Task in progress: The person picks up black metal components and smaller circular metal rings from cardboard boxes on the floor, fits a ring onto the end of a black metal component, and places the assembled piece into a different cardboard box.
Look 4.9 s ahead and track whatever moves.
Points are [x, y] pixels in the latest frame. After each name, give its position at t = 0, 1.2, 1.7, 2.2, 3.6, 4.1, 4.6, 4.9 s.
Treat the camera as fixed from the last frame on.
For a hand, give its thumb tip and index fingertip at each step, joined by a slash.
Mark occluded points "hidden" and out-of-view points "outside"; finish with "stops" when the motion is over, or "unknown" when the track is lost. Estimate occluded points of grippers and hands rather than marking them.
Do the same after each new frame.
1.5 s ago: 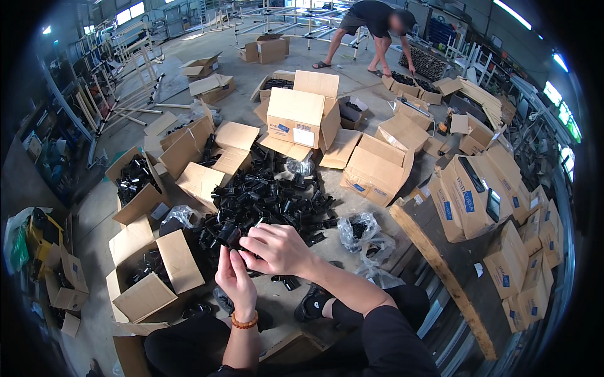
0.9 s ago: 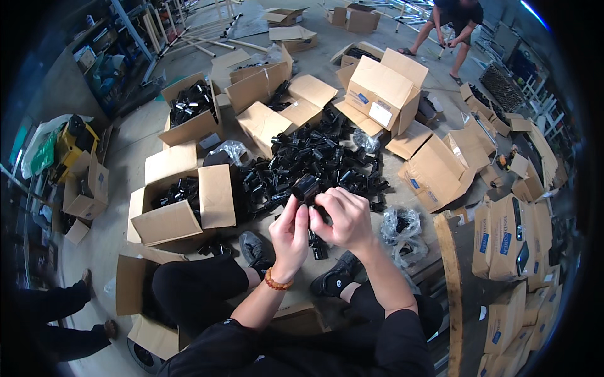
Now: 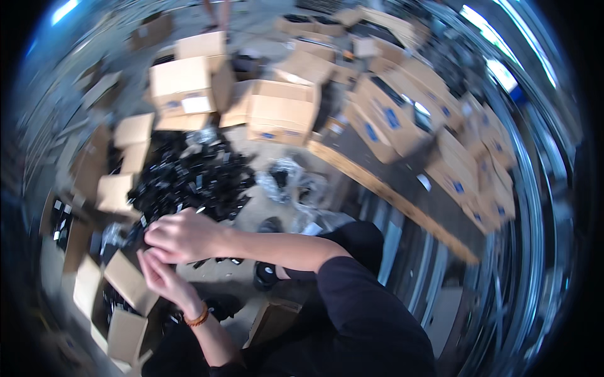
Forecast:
black metal pipe joint: hidden [133, 252] [177, 229] [198, 233] [189, 206] [187, 212] [179, 220] [175, 223]
left hand: [150, 255]/[145, 245] [132, 259]/[134, 241] [177, 228]/[175, 221] [208, 234]/[195, 230] [190, 219]/[186, 208] [183, 225]/[181, 213] [181, 234]/[173, 221] [177, 236]/[169, 225]
right hand: [157, 253]/[161, 242] [162, 195]/[149, 179] [198, 202]/[193, 204] [200, 232]/[203, 227] [195, 210]/[201, 209] [192, 218]/[197, 216] [190, 218]/[195, 224] [181, 232]/[176, 209]

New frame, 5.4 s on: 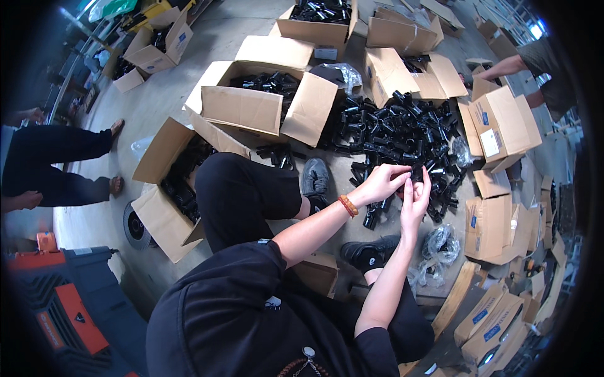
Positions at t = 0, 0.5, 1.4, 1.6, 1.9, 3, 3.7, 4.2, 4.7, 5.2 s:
black metal pipe joint: [416, 174] [304, 64] hidden hidden hidden hidden hidden hidden hidden hidden
black metal pipe joint: hidden hidden [192, 223] [192, 223] [197, 223] [129, 112] [413, 165] hidden hidden hidden
left hand: [408, 177]/[409, 167] [296, 56]/[296, 58] [175, 187]/[172, 183] [211, 223]/[208, 215] [210, 218]/[207, 208] [154, 102]/[157, 89] [390, 144]/[400, 154] [395, 172]/[390, 178] [397, 161]/[399, 172] [381, 145]/[389, 159]
right hand: [410, 181]/[424, 168] [401, 182]/[396, 177] [166, 155]/[166, 146] [171, 182]/[176, 177] [226, 189]/[230, 183] [148, 100]/[164, 92] [425, 170]/[416, 164] [401, 177]/[400, 178] [403, 171]/[404, 171] [386, 168]/[390, 160]

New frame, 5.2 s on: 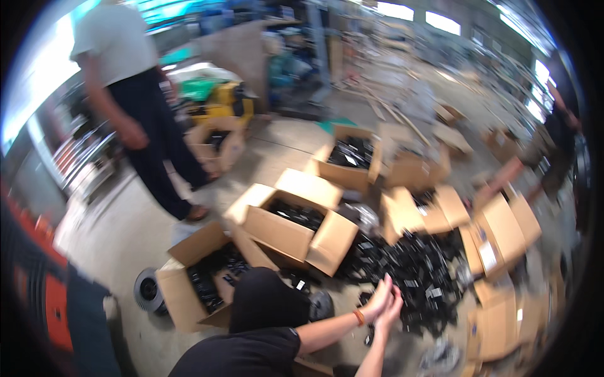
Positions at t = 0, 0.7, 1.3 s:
left hand: [386, 276]/[392, 287] [400, 296]/[406, 286] [401, 295]/[406, 287]
right hand: [388, 294]/[393, 288] [406, 305]/[414, 299] [414, 304]/[416, 297]

